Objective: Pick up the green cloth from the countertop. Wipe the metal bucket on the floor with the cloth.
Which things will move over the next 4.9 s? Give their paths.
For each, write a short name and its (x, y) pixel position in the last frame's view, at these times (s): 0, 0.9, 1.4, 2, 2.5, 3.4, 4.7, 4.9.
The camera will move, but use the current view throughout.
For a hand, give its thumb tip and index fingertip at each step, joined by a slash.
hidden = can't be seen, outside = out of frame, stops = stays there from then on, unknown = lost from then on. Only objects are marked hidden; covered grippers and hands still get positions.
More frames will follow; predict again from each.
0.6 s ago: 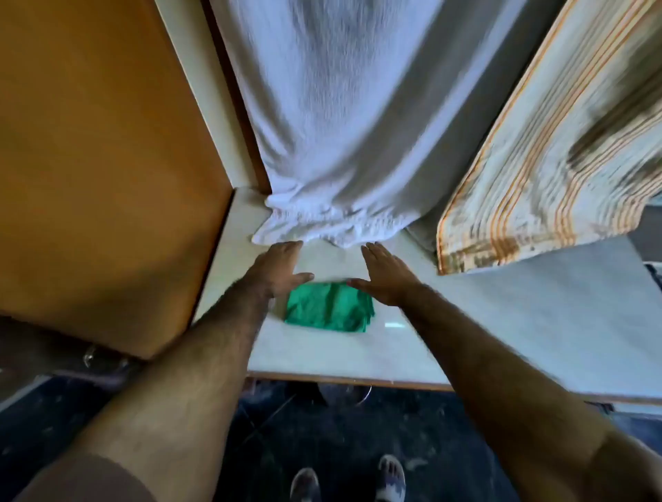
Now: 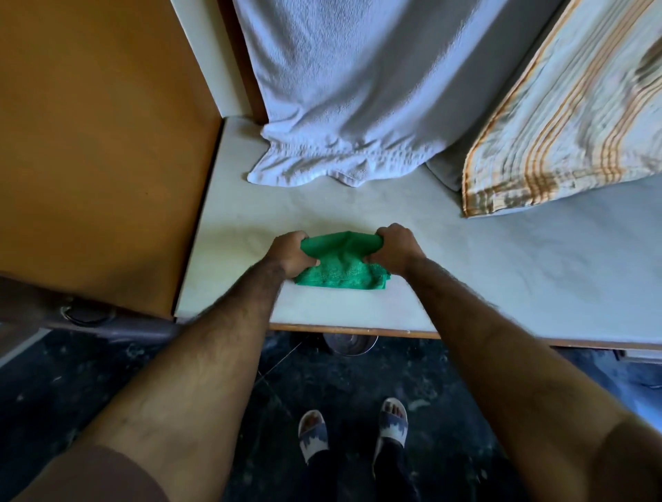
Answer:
green cloth: (342, 260) (333, 384) (305, 365) (303, 349) (333, 349) (323, 361) (328, 358) (321, 356)
perforated metal bucket: (351, 343) (351, 343) (351, 343) (344, 344) (338, 361) (343, 369) (342, 364) (336, 367)
left hand: (319, 264)/(311, 251) (317, 368)/(308, 361) (302, 351)/(315, 352) (301, 331)/(304, 329) (336, 339)/(333, 327) (327, 349)/(327, 338) (330, 350)/(327, 339) (328, 334)/(327, 327)
right hand: (366, 259)/(376, 248) (352, 384)/(349, 376) (305, 383)/(302, 367) (330, 346)/(331, 343) (342, 351)/(343, 344) (363, 351)/(363, 349) (360, 347)/(358, 348) (350, 358)/(348, 356)

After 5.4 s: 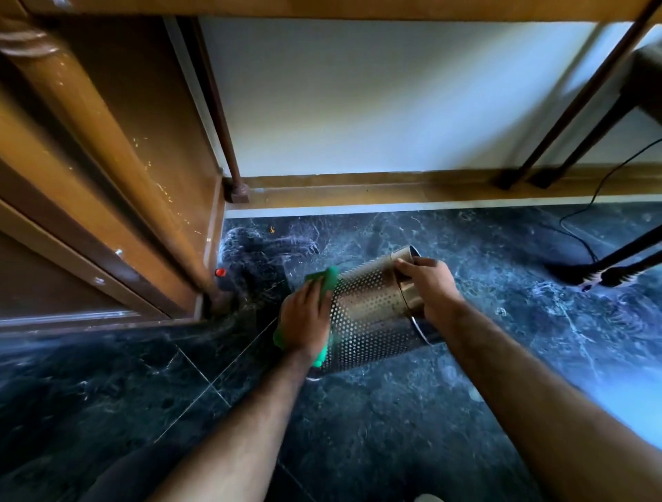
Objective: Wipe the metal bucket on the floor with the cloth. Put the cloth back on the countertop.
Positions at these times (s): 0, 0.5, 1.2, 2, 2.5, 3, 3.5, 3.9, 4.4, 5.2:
green cloth: (326, 305) (364, 257) (354, 267) (335, 245) (284, 257) (295, 227) outside hidden hidden outside
perforated metal bucket: (364, 313) (349, 297) (358, 293) (358, 273) (364, 265) (378, 242) stops
left hand: (328, 288)/(324, 278) (367, 240)/(367, 228) (356, 261)/(349, 247) (321, 217)/(319, 209) (263, 240)/(270, 241) (274, 213)/(289, 219) outside unknown
right hand: (395, 263)/(393, 269) (372, 274)/(367, 268) (374, 268)/(371, 261) (351, 287)/(349, 279) (345, 288)/(341, 285) (326, 283)/(304, 231) unknown

